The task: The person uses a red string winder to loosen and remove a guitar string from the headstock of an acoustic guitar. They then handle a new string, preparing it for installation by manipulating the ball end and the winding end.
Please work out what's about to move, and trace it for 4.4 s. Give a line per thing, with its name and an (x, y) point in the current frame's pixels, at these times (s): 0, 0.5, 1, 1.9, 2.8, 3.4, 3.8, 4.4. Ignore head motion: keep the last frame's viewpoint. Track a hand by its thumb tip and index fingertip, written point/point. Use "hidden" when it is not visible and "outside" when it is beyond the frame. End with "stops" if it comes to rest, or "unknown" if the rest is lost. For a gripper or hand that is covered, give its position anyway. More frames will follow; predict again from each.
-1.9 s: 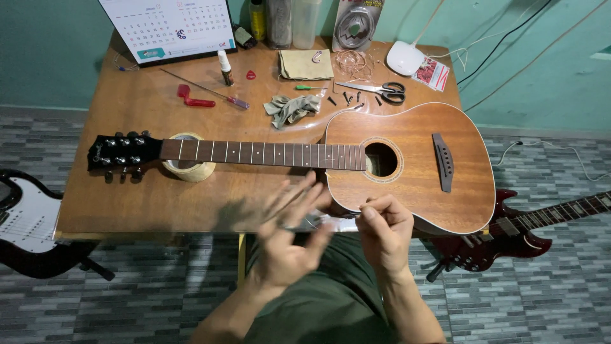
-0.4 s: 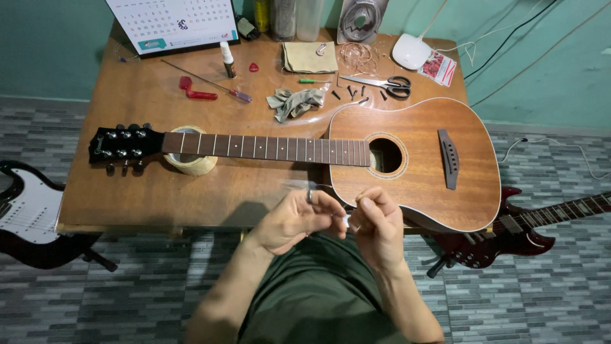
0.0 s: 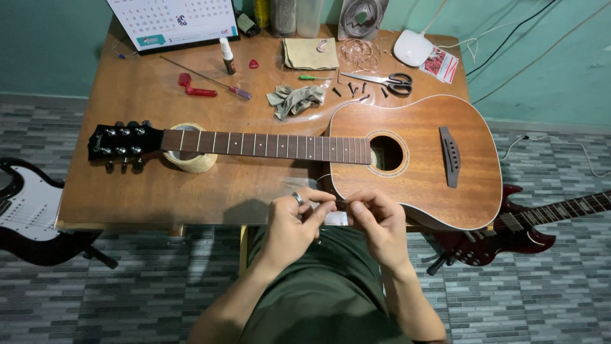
left hand: (332, 203)/(334, 196) (327, 203)/(337, 202) (337, 221)/(340, 191) (332, 211)/(339, 203) (321, 201)/(335, 195) (323, 215)/(323, 183) (324, 199)/(327, 196) (327, 210)/(331, 210)
right hand: (357, 200)/(350, 199) (356, 207)/(350, 211) (342, 216)/(340, 215) (355, 211)/(351, 209) (345, 208)/(339, 208) (355, 210)/(348, 210) (352, 202)/(349, 199) (343, 202)/(336, 199)

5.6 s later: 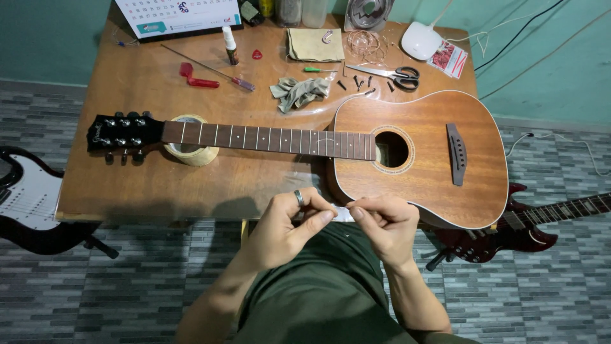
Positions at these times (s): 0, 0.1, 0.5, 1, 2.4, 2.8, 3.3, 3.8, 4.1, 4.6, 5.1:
thin metal guitar string: (342, 206) (341, 206) (351, 200) (338, 202) (328, 218) (333, 214) (334, 205) (330, 205) (326, 200) (326, 207) (337, 210)
left hand: (330, 212)/(333, 218) (331, 212)/(334, 216) (345, 205)/(347, 205) (327, 191)/(306, 214) (322, 216)/(324, 214) (329, 210)/(333, 211) (330, 213)/(326, 213) (324, 211)/(322, 214) (330, 202)/(333, 200) (321, 198)/(309, 221) (323, 210)/(335, 206)
right hand: (350, 207)/(348, 203) (346, 209)/(347, 204) (354, 201)/(356, 200) (350, 206)/(347, 204) (331, 216)/(329, 217) (337, 213)/(333, 214) (337, 204)/(336, 202) (334, 204)/(335, 201) (330, 202)/(331, 199) (330, 207)/(329, 207) (339, 215)/(339, 213)

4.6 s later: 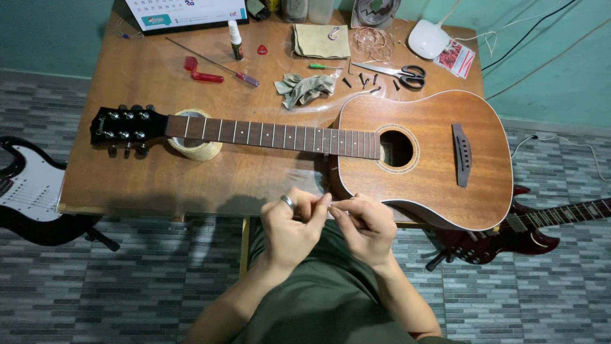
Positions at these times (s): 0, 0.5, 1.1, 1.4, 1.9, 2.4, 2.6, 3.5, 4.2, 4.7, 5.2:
left hand: (326, 195)/(313, 219) (327, 207)/(340, 204) (327, 203)/(333, 203) (332, 202)/(337, 200) (336, 202)/(336, 203) (329, 204)/(337, 200) (329, 205)/(336, 209) (323, 211)/(325, 204) (317, 191)/(308, 205) (324, 210)/(330, 209) (326, 213)/(331, 210)
right hand: (334, 205)/(334, 205) (343, 213)/(343, 211) (342, 205)/(343, 203) (345, 205)/(346, 204) (344, 206)/(347, 205) (344, 208)/(343, 207) (339, 211)/(340, 207) (333, 208)/(331, 207) (342, 201)/(339, 199) (349, 202)/(343, 204) (343, 200)/(340, 203)

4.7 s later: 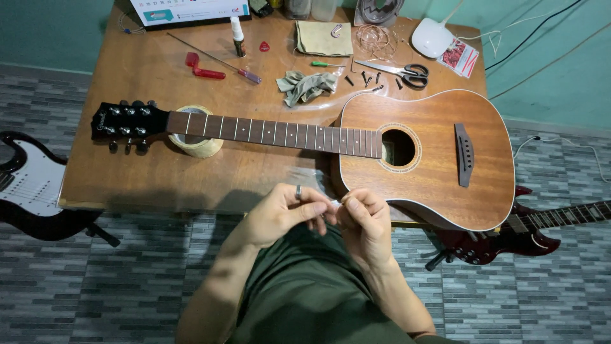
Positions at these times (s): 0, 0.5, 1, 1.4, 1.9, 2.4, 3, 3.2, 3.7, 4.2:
thin metal guitar string: (337, 204) (335, 201) (334, 200) (335, 208) (329, 212) (331, 210) (340, 214) (337, 217) (340, 223) (336, 208)
left hand: (326, 207)/(333, 207) (329, 211)/(333, 208) (326, 213)/(332, 202) (324, 219)/(331, 211) (328, 217)/(330, 211) (326, 210)/(329, 207) (328, 215)/(339, 219) (332, 227)/(335, 221) (331, 219)/(336, 228) (332, 207)/(337, 208)
right hand: (351, 200)/(346, 202) (346, 198)/(342, 200) (339, 200)/(338, 201) (340, 208)/(342, 208) (329, 214)/(332, 212) (333, 213)/(334, 213) (334, 212)/(335, 211) (337, 212)/(338, 212) (331, 228)/(335, 225) (337, 202)/(337, 207)

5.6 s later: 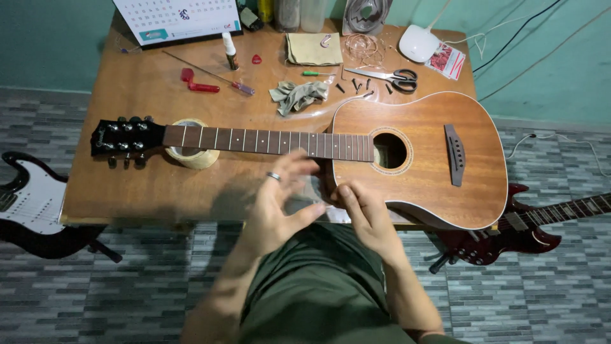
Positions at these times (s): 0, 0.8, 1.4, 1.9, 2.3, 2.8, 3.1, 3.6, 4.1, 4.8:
thin metal guitar string: (330, 196) (319, 186) (324, 189) (323, 209) (324, 226) (325, 240) (325, 226) (329, 221) (360, 215) (470, 182)
left hand: (320, 193)/(310, 165) (278, 151)/(296, 164) (298, 160)/(314, 166) (310, 210)/(322, 222) (318, 214)/(324, 212) (322, 240)/(315, 259) (320, 226)/(316, 243) (324, 220)/(318, 236) (357, 214)/(346, 230) (465, 167)/(454, 191)
right hand: (351, 184)/(334, 193) (338, 204)/(326, 198) (340, 219)/(343, 172) (337, 219)/(330, 201) (322, 258)/(309, 236) (328, 251)/(326, 248) (329, 235)/(322, 234) (332, 228)/(328, 231) (360, 224)/(358, 232) (483, 200)/(474, 197)

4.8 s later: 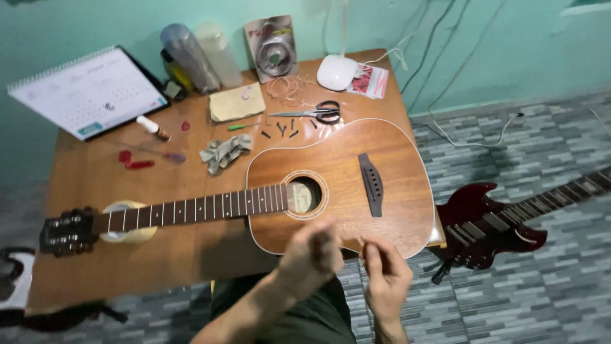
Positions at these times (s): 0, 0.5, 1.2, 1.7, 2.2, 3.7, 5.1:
thin metal guitar string: (349, 237) (290, 202) (218, 211) (172, 241) (155, 236) (291, 267) (219, 267)
left hand: (336, 225)/(323, 254) (257, 201)/(248, 229) (189, 213)/(182, 240) (143, 219)/(143, 249) (129, 222)/(137, 257) (292, 261)/(289, 288) (192, 259)/(192, 284)
right hand: (371, 251)/(364, 248) (323, 214)/(317, 202) (250, 210)/(244, 204) (200, 242)/(196, 239) (161, 269)/(153, 251) (296, 270)/(288, 268) (250, 269)/(241, 266)

